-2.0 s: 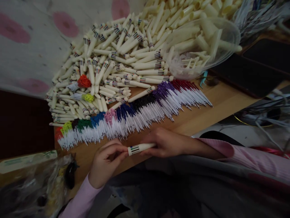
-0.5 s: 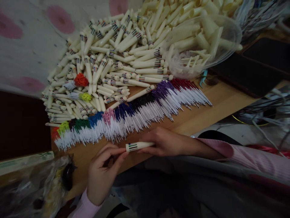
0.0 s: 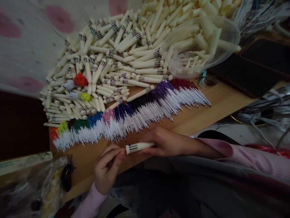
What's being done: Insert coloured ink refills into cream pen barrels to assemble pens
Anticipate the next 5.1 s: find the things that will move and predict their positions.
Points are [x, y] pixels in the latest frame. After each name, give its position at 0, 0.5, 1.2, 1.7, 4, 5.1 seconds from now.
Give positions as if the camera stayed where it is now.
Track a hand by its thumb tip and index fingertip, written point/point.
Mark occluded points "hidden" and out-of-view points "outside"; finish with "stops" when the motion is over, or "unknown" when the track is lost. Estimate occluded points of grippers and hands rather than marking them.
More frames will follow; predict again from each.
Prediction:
cream slotted pen barrel: [139, 147] [140, 149] [140, 149] [139, 147] [150, 135] [152, 131]
yellow-tipped ink refill: hidden hidden hidden hidden [55, 144] [128, 144]
left hand: [122, 152]/[128, 151] [126, 153]/[130, 154] [125, 153]/[128, 153] [125, 155]/[129, 152] [43, 134]/[58, 134] [116, 145]/[123, 140]
right hand: [140, 155]/[142, 154] [141, 156]/[142, 155] [141, 156]/[145, 156] [140, 156]/[141, 154] [143, 141]/[147, 136] [142, 145]/[154, 140]

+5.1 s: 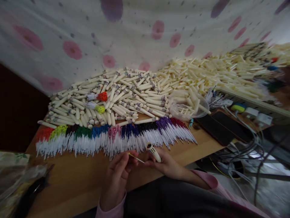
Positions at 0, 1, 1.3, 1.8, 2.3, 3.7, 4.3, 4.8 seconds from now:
cream slotted pen barrel: [154, 153] [151, 157] [148, 161] [147, 161] stops
yellow-tipped ink refill: [136, 158] [116, 158] [120, 157] [121, 158] [126, 158] [128, 158] [131, 158] [134, 160]
left hand: [128, 155]/[131, 154] [97, 156]/[101, 157] [104, 155]/[106, 155] [109, 153]/[110, 154] [114, 152]/[115, 154] [118, 155]/[123, 156] [129, 156]/[129, 155] [134, 159]/[132, 151]
right hand: [144, 165]/[154, 162] [146, 165]/[149, 163] [144, 172]/[143, 168] [143, 173]/[139, 167] [144, 174]/[139, 166] [143, 173]/[138, 165] [142, 172]/[137, 165] [142, 173]/[140, 169]

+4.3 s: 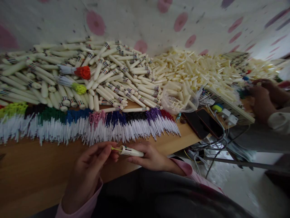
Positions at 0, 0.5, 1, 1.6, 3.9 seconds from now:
cream slotted pen barrel: [132, 152] [132, 153] [131, 152] [129, 146] hidden
left hand: [114, 148]/[114, 145] [120, 150]/[118, 141] [121, 149]/[117, 134] [119, 143]/[114, 131] outside
right hand: [127, 163]/[122, 155] [127, 164]/[125, 159] [127, 164]/[125, 160] [125, 154]/[119, 148] unknown

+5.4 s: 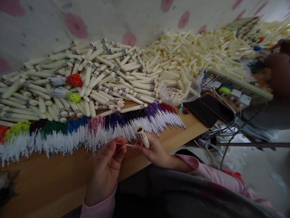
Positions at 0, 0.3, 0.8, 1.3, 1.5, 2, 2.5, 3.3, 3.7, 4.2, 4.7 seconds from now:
cream slotted pen barrel: [143, 137] [141, 139] [135, 150] [135, 150] [134, 150] [134, 151] [133, 151] [133, 153] [133, 154] [133, 153] [134, 152]
orange-tipped ink refill: [126, 145] [114, 145] [100, 143] [105, 147] [106, 146] [110, 147] [116, 148] hidden hidden hidden hidden
left hand: [117, 143]/[117, 141] [96, 142]/[96, 143] [75, 142]/[77, 143] [83, 146]/[83, 144] [84, 146]/[84, 144] [92, 145]/[94, 143] [108, 146]/[105, 144] [122, 148]/[117, 139] [122, 153]/[116, 131] [116, 156]/[113, 148] [118, 154]/[122, 152]
right hand: [133, 146]/[141, 147] [131, 150]/[140, 149] [131, 159]/[133, 157] [130, 160]/[132, 158] [131, 160]/[131, 158] [130, 160]/[127, 156] [130, 160]/[126, 155] [130, 161]/[124, 156] [131, 161]/[124, 157] [130, 162]/[124, 155] [129, 162]/[128, 159]

